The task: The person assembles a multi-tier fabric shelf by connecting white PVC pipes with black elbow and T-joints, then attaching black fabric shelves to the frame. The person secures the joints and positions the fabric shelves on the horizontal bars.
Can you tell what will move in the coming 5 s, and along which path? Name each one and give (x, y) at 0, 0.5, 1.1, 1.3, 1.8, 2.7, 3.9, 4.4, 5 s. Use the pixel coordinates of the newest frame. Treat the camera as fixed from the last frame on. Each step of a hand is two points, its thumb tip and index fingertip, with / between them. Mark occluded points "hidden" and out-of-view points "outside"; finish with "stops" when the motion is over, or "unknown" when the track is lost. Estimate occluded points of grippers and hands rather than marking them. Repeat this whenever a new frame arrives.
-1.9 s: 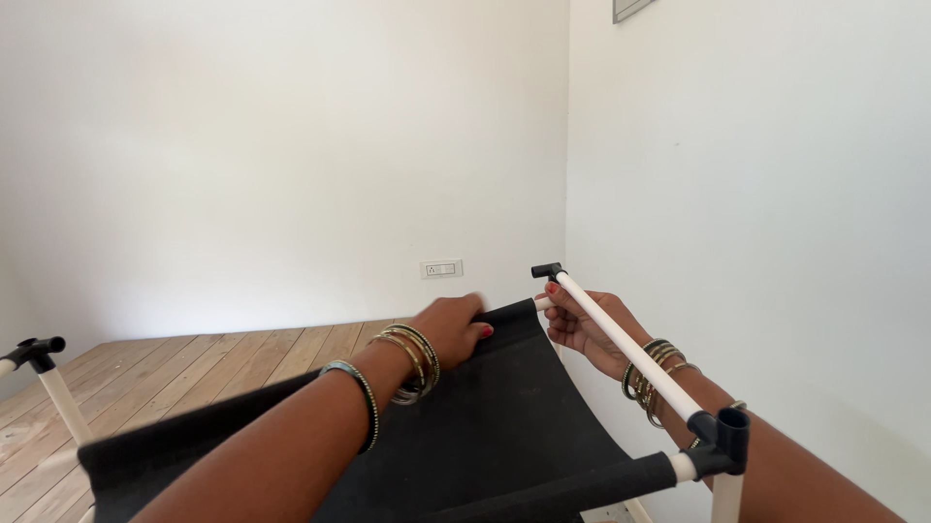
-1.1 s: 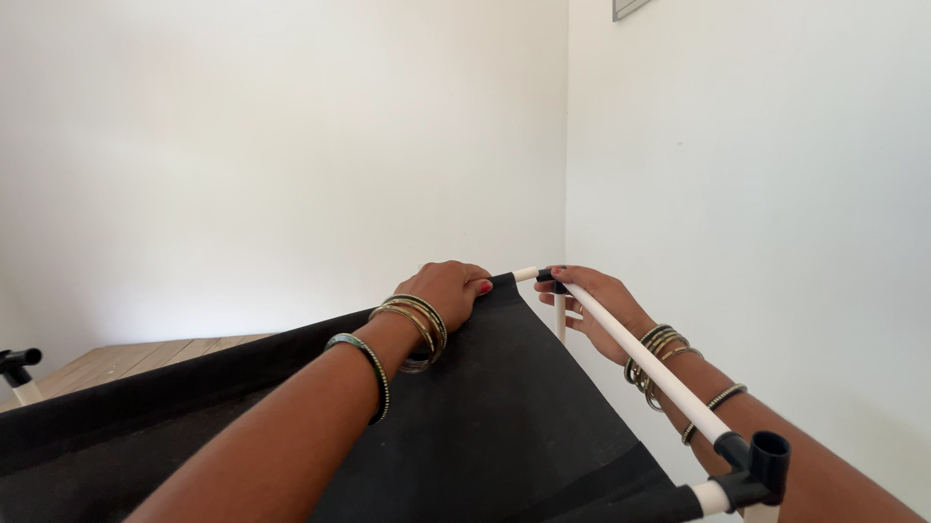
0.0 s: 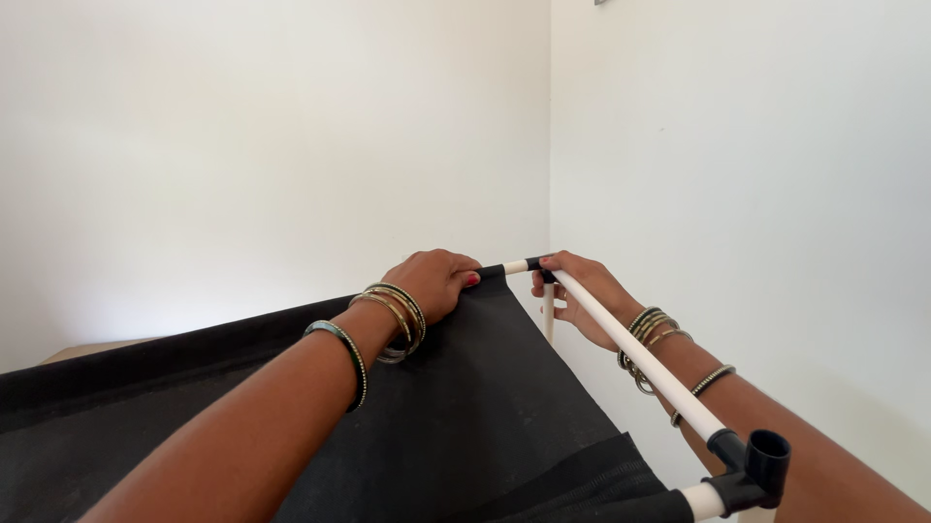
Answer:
black fabric shelf panel on white pipes: (371, 433) (375, 428) (375, 430) (383, 431) (387, 421) (351, 406) (341, 385) (346, 373) (383, 371)
left hand: (471, 275)/(480, 278) (483, 278)/(481, 288) (490, 279)/(477, 285) (493, 276)/(483, 280) (469, 284)/(460, 259) (326, 332)/(318, 318) (46, 412)/(93, 409) outside outside
right hand: (544, 256)/(539, 271) (546, 260)/(541, 282) (552, 262)/(544, 282) (554, 259)/(539, 279) (573, 249)/(559, 266) (458, 221)/(459, 228) outside/(117, 493) outside/(57, 517) outside

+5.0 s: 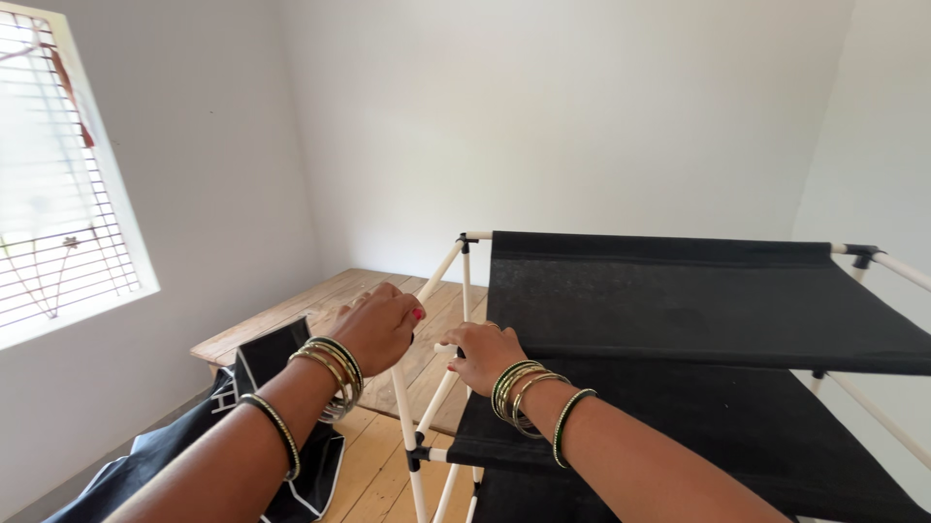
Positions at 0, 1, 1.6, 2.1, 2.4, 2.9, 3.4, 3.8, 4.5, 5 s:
black fabric shelf panel on white pipes: (676, 298) (676, 309) (675, 312) (665, 309) (659, 308) (660, 312) (664, 314) (662, 315) (656, 304) (656, 304)
left hand: (414, 309)/(417, 321) (408, 314)/(415, 325) (413, 308)/(419, 320) (411, 303)/(419, 315) (409, 305)/(418, 315) (403, 315)/(416, 345) (412, 314)/(420, 343) (407, 315)/(415, 342) (396, 312)/(405, 342) (412, 316)/(420, 348)
right hand: (448, 366)/(444, 346) (448, 343)/(442, 339) (446, 346)/(437, 336) (442, 338)/(436, 332) (442, 342)/(441, 339) (437, 344)/(457, 347) (439, 343)/(452, 347) (432, 345)/(448, 349) (469, 310)/(481, 327) (489, 292)/(499, 300)

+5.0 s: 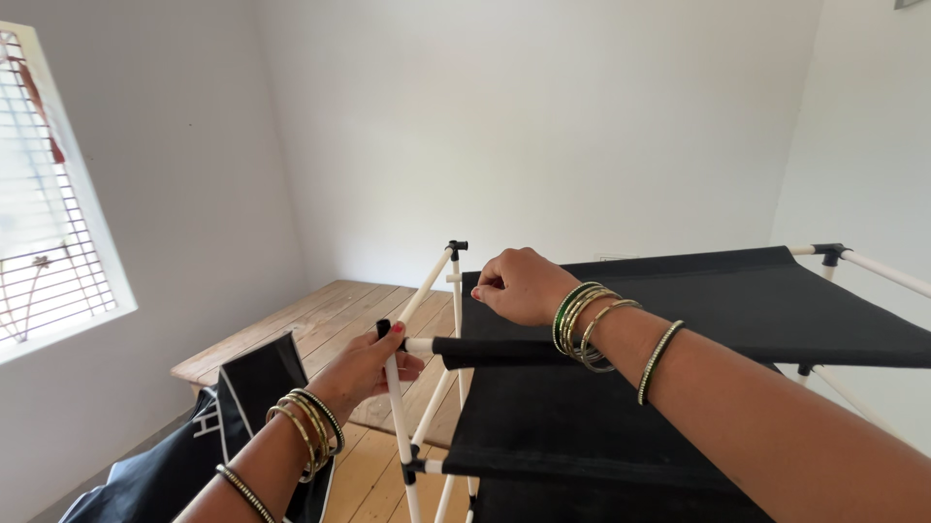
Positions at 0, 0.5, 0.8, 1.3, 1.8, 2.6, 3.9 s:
black fabric shelf panel on white pipes: (647, 302) (647, 302) (647, 302) (647, 302) (676, 298) (667, 307) (681, 311)
left hand: (397, 322)/(407, 356) (413, 276)/(420, 309) (427, 266)/(435, 304) (452, 260)/(449, 284) (472, 262)/(473, 243) (476, 256)/(483, 261) (476, 259)/(482, 262)
right hand: (477, 296)/(488, 303) (480, 281)/(489, 287) (479, 280)/(489, 286) (495, 270)/(506, 272) (482, 286)/(498, 273) (484, 267)/(491, 272) (487, 262)/(494, 267)

